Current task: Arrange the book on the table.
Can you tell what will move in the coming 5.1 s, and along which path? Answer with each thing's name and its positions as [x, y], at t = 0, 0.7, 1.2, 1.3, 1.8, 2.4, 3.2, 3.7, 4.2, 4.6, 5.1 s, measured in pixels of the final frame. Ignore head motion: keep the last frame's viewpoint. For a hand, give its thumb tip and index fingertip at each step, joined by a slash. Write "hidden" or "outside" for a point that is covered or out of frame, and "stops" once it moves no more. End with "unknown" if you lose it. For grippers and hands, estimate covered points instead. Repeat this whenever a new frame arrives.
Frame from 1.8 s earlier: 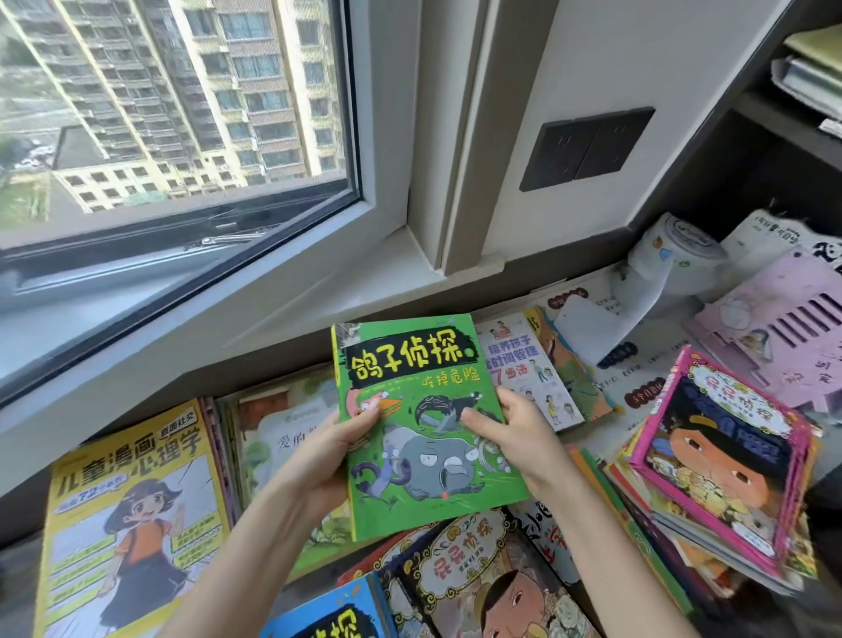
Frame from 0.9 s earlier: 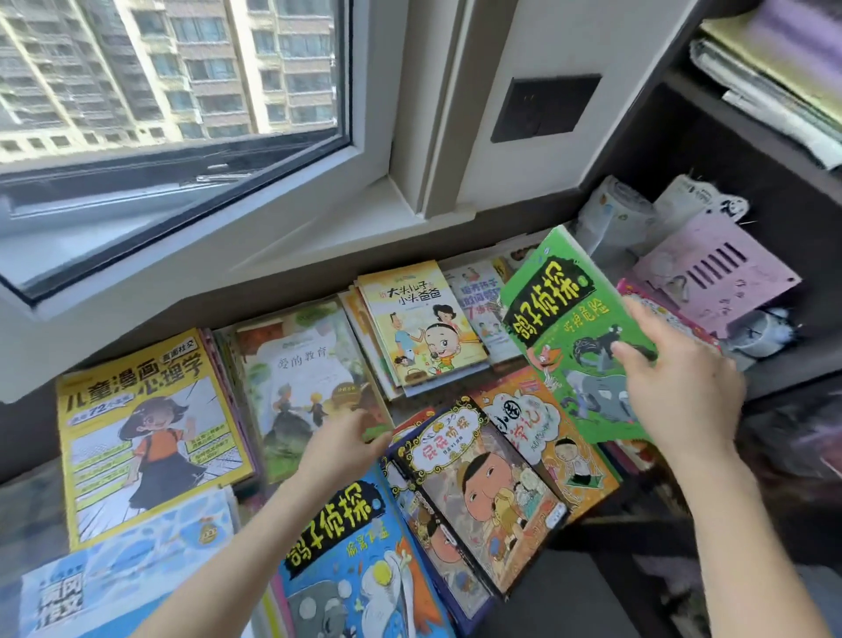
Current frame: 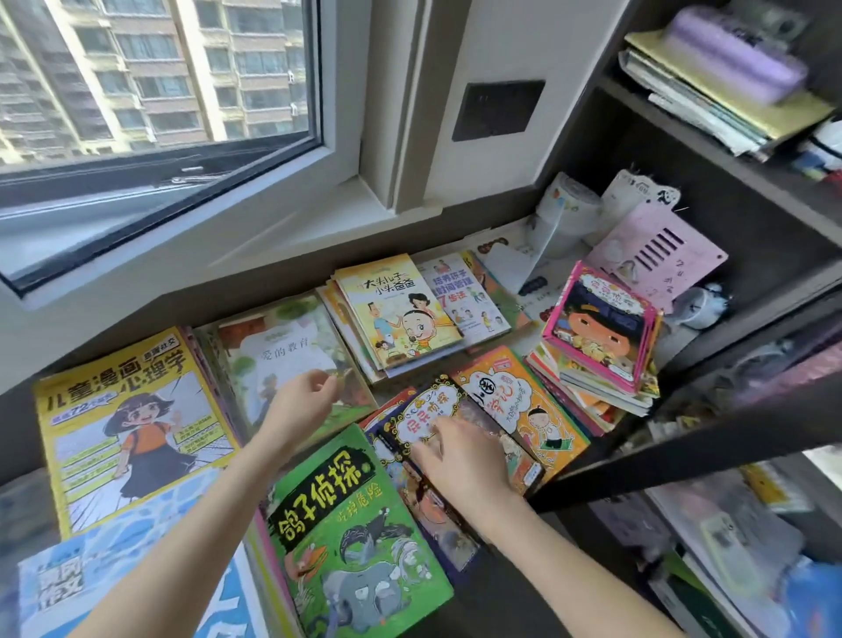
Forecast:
pink Butt Detective book: [601, 325] [607, 324] [467, 401] [470, 428] [456, 445] [450, 459] stops
orange Pigeon Detective book: hidden hidden [603, 332] [603, 332] [603, 332] [601, 335] [487, 355] [464, 289] [521, 319] [360, 471] [333, 530]
left hand: [338, 372]/[343, 385] [427, 341]/[430, 349] [406, 329]/[430, 362] [412, 335]/[414, 372] [412, 395]/[411, 393] [441, 358]/[435, 369] [465, 350]/[462, 348] [444, 284]/[446, 280] [372, 334]/[375, 346] [268, 382]/[280, 392] [344, 375]/[348, 379]
right hand: [415, 433]/[430, 425] [574, 345]/[578, 311] [495, 460]/[478, 418] [489, 526]/[460, 463] [478, 398]/[482, 404] [525, 361]/[572, 316] [465, 388]/[468, 366] [536, 295]/[531, 303] [568, 297]/[569, 263] [414, 464]/[404, 423] [466, 408]/[469, 396]

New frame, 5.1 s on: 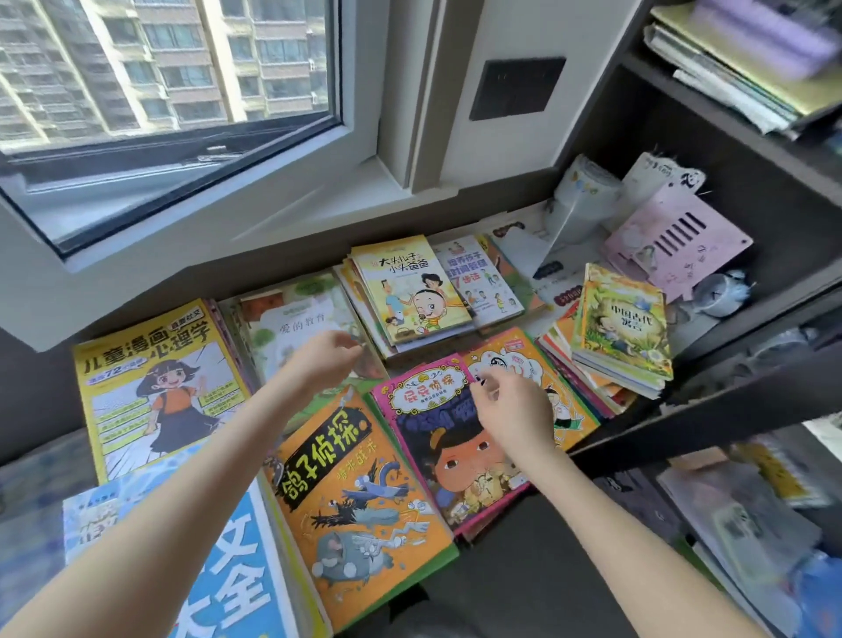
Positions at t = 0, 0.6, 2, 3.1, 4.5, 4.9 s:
yellow Chinese fables book: [625, 322] [634, 307] [446, 258] [377, 265] stops
green Bambi book: hidden hidden [347, 302] [438, 241] [493, 217] [479, 245]
blue Andersen fairy tales book: hidden hidden [280, 344] [292, 313] [411, 294] [422, 288]
left hand: [359, 344]/[363, 349] [445, 315]/[447, 321] [317, 307]/[314, 303] [246, 279]/[256, 279] [367, 275]/[362, 280] [384, 297]/[390, 301]
right hand: [476, 379]/[479, 369] [598, 338]/[600, 309] [467, 259]/[472, 264] [460, 257]/[462, 260] [510, 237]/[509, 241] [486, 261]/[498, 260]

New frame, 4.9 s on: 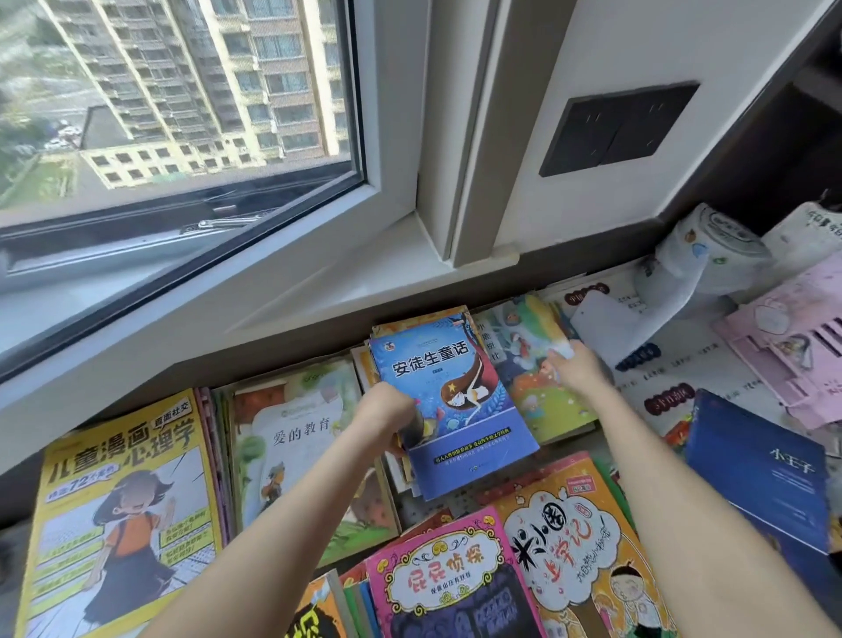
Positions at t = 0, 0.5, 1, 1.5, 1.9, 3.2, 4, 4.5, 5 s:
blue Andersen fairy tales book: [451, 401] [446, 403] [447, 401] [450, 403] [444, 396] [437, 387] stops
dark blue Little Prince book: [760, 480] [751, 497] [718, 513] [577, 319] [551, 364] stops
pair of small orange books: hidden hidden outside outside outside [830, 597] [837, 605] outside outside
left hand: [399, 410]/[405, 418] [441, 379]/[418, 352] [451, 411]/[443, 391] [425, 445]/[397, 425] [410, 416]/[392, 405] [415, 421]/[419, 411] [424, 418]/[424, 406] [436, 414]/[435, 403] [466, 417]/[468, 413]
right hand: [547, 351]/[564, 345] [619, 454]/[710, 439] [669, 494]/[678, 471] [599, 368]/[600, 343] [535, 379]/[522, 360] [625, 509]/[702, 493] [654, 470]/[740, 494] unknown

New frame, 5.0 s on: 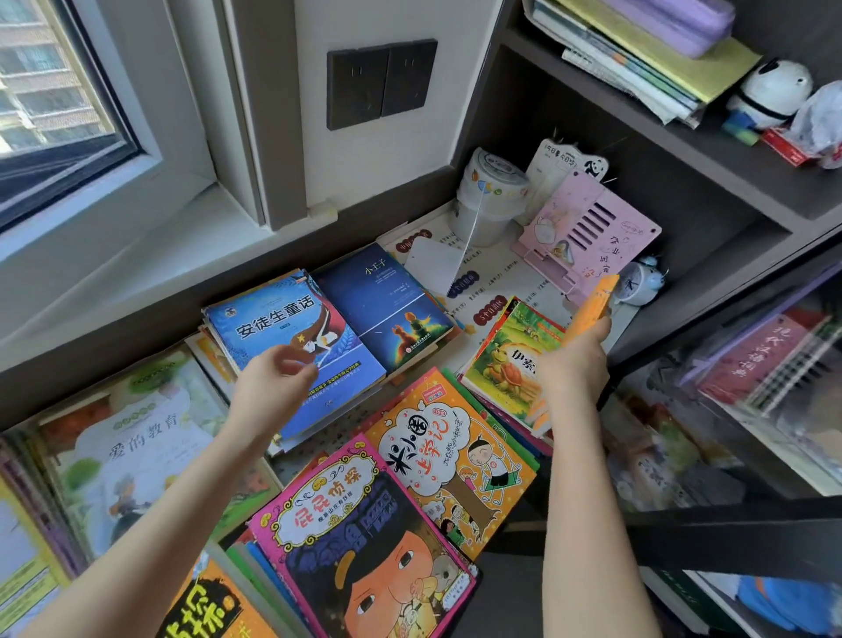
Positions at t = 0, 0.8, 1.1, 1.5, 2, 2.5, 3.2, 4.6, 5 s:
pair of small orange books: [579, 335] [435, 383] [452, 411] [440, 369] [500, 301] [487, 287] [485, 295] stops
green Aesop's Fables book: [516, 366] [516, 366] [516, 366] [516, 366] [516, 366] [516, 366] [521, 348] [267, 366] [267, 366]
red Pigeon Detective book: hidden [574, 377] [574, 377] [574, 377] [574, 377] [574, 377] [574, 377] [538, 374] [516, 351]
left hand: [312, 360]/[315, 357] [415, 382]/[419, 369] [446, 410]/[440, 384] [422, 336]/[417, 335] [382, 316]/[386, 315] [369, 315]/[373, 316] [394, 347]/[400, 348] [297, 360]/[305, 350] [316, 375]/[327, 368]
right hand: [548, 343]/[602, 316] [462, 399]/[488, 335] [455, 428]/[468, 400] [466, 356]/[466, 351] [517, 288]/[531, 307] [500, 271]/[510, 283] [465, 400]/[512, 374] [491, 377]/[513, 360] [546, 345]/[556, 349]

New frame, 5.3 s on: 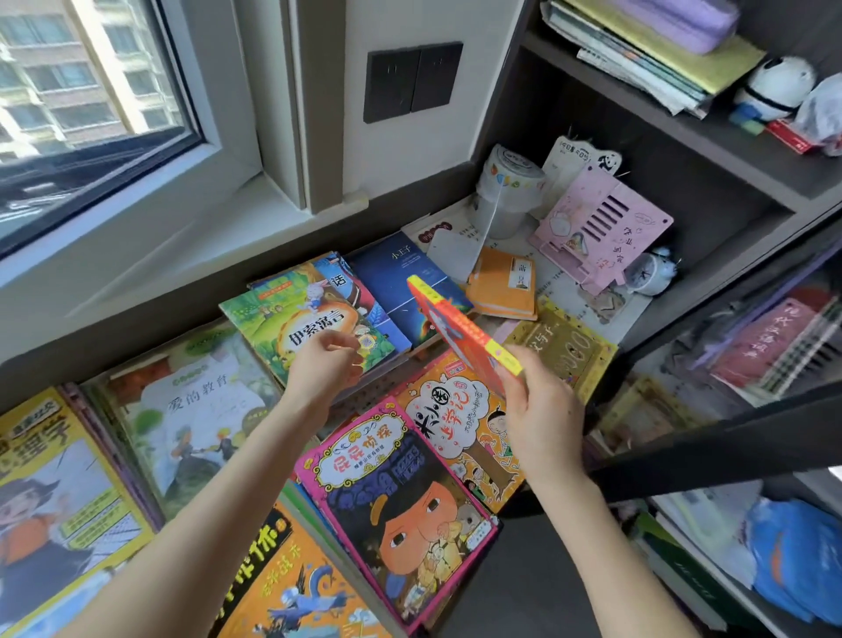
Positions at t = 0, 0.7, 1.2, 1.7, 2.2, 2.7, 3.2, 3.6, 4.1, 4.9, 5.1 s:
green Aesop's Fables book: [307, 326] [307, 326] [307, 326] [307, 326] [307, 326] [307, 326] [307, 326] [307, 326] [318, 333] [349, 315] [349, 315]
red Pigeon Detective book: [463, 339] [277, 482] [314, 557] [309, 594] stops
left hand: [348, 354]/[359, 349] [200, 438]/[203, 445] [125, 521]/[104, 508] [225, 402]/[221, 381] [327, 338]/[327, 325] [316, 320]/[320, 314] [317, 315]/[324, 309] [317, 303]/[326, 297] [281, 373]/[268, 345] outside outside
right hand: [498, 369]/[501, 349] [261, 631]/[258, 572] [312, 512]/[311, 477] [404, 418]/[410, 422] [501, 381]/[474, 341] [507, 354]/[488, 356] [490, 248]/[511, 252] [484, 231]/[503, 219] [356, 303]/[369, 317] [111, 470]/[111, 457] [106, 498]/[113, 490]

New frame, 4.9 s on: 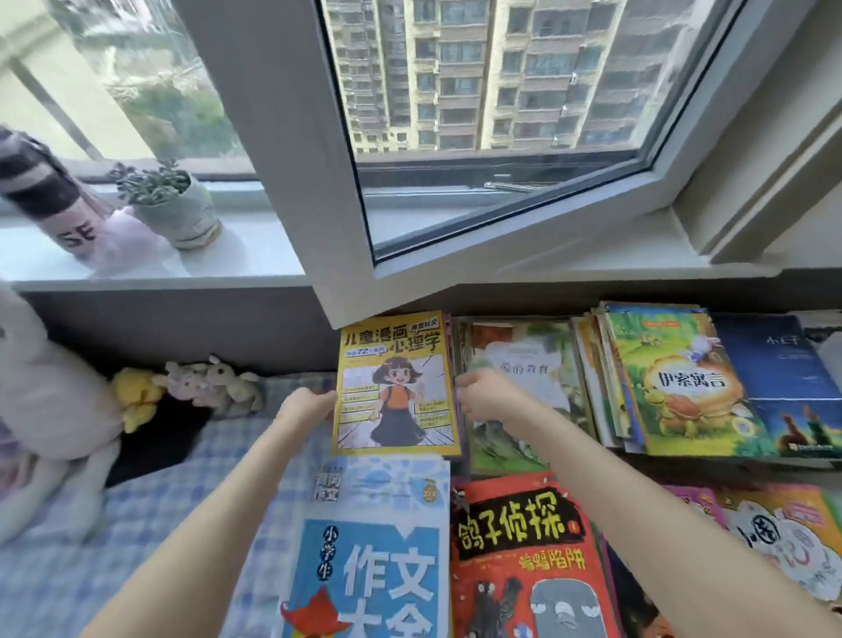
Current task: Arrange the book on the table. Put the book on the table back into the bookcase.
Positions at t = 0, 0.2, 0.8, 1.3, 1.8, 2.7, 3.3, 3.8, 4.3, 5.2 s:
stack of yellow comic psychology books: [395, 384] [398, 383] [399, 380] [404, 369] [415, 386] [541, 435] [768, 412] [714, 337] [723, 338] [707, 334]
left hand: [343, 398]/[333, 418] [360, 400]/[347, 425] [370, 389]/[371, 409] [369, 374]/[364, 398] [376, 384]/[369, 409] [479, 490]/[485, 474] [701, 461]/[712, 404] [690, 358]/[696, 314] [739, 346]/[704, 226] [782, 400]/[792, 350]
right hand: [465, 394]/[460, 383] [450, 410]/[448, 405] [521, 429]/[517, 421] [525, 442]/[520, 434] [495, 356]/[467, 384] [613, 511]/[638, 466] [840, 543]/outside [785, 385]/[809, 347] [806, 382]/[812, 335] outside

